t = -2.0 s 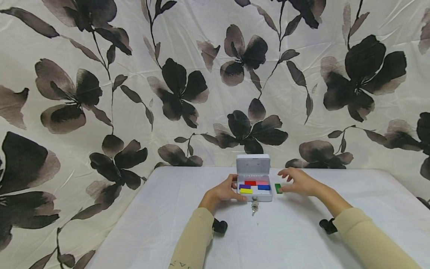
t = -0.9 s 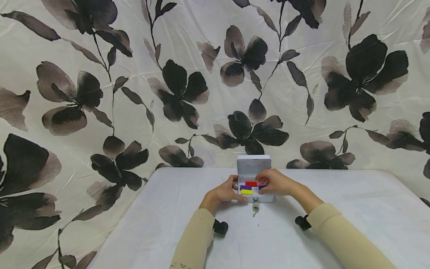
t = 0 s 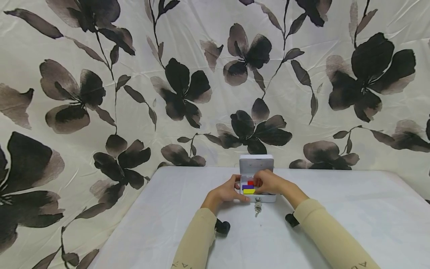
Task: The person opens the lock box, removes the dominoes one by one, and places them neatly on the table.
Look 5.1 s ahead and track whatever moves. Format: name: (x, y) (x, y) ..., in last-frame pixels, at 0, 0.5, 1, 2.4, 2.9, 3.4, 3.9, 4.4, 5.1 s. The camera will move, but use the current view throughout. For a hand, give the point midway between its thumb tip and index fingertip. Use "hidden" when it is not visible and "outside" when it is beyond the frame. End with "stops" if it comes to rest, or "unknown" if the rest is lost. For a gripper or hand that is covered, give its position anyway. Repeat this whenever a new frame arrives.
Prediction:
yellow domino: (249, 191) (250, 191) (253, 192) (255, 190) (255, 189) (256, 187) (257, 185) (263, 182) (283, 182)
right hand: (247, 189) (249, 191) (250, 189) (249, 190) (248, 191) (247, 189) (248, 185) (255, 182) (273, 183)

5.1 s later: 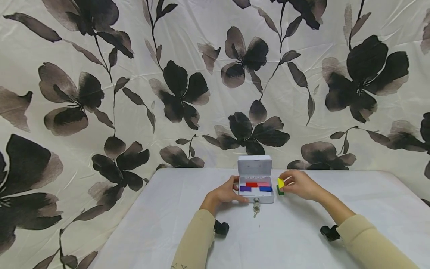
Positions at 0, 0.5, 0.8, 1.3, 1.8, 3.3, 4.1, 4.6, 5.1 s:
yellow domino: (281, 183) (288, 186) stops
right hand: (272, 184) (279, 187) (280, 188) (280, 189) (279, 189) (268, 184) (251, 186) (245, 186) (243, 189)

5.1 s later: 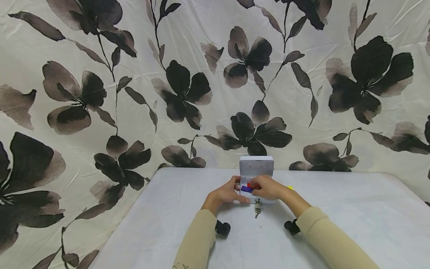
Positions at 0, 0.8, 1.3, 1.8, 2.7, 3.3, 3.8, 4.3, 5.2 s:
purple domino: (247, 190) (246, 189) (245, 189) (245, 189) (249, 185) (257, 184) (271, 184) (283, 185) (300, 188)
right hand: (244, 189) (240, 189) (238, 190) (238, 190) (242, 185) (250, 186) (262, 186) (275, 186) (292, 189)

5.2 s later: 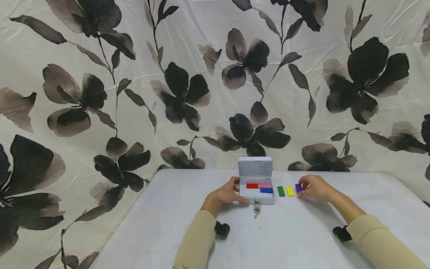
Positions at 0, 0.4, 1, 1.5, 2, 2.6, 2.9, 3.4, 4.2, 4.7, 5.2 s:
right hand: (291, 189) (290, 191) (290, 190) (290, 189) (280, 185) (263, 184) (255, 184) (248, 183) (246, 187) stops

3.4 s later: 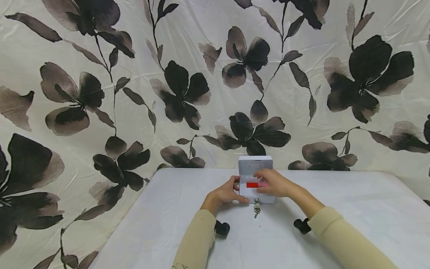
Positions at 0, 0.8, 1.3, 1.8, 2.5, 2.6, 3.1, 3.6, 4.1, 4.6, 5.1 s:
red domino: (252, 185) (252, 185) (251, 187) (249, 189) (247, 189) (247, 189) (247, 189) (249, 187) (253, 184) (260, 183) (272, 182)
right hand: (248, 183) (246, 186) (245, 188) (244, 189) (240, 189) (239, 189) (239, 189) (241, 188) (245, 185) (252, 183) (263, 183)

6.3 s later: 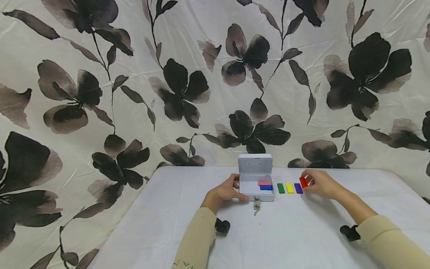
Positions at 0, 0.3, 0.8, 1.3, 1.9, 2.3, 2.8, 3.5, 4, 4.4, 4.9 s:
right hand: (294, 184) (298, 185) (299, 188) (298, 187) (297, 187) (299, 186) (291, 183) (264, 182) (257, 185) stops

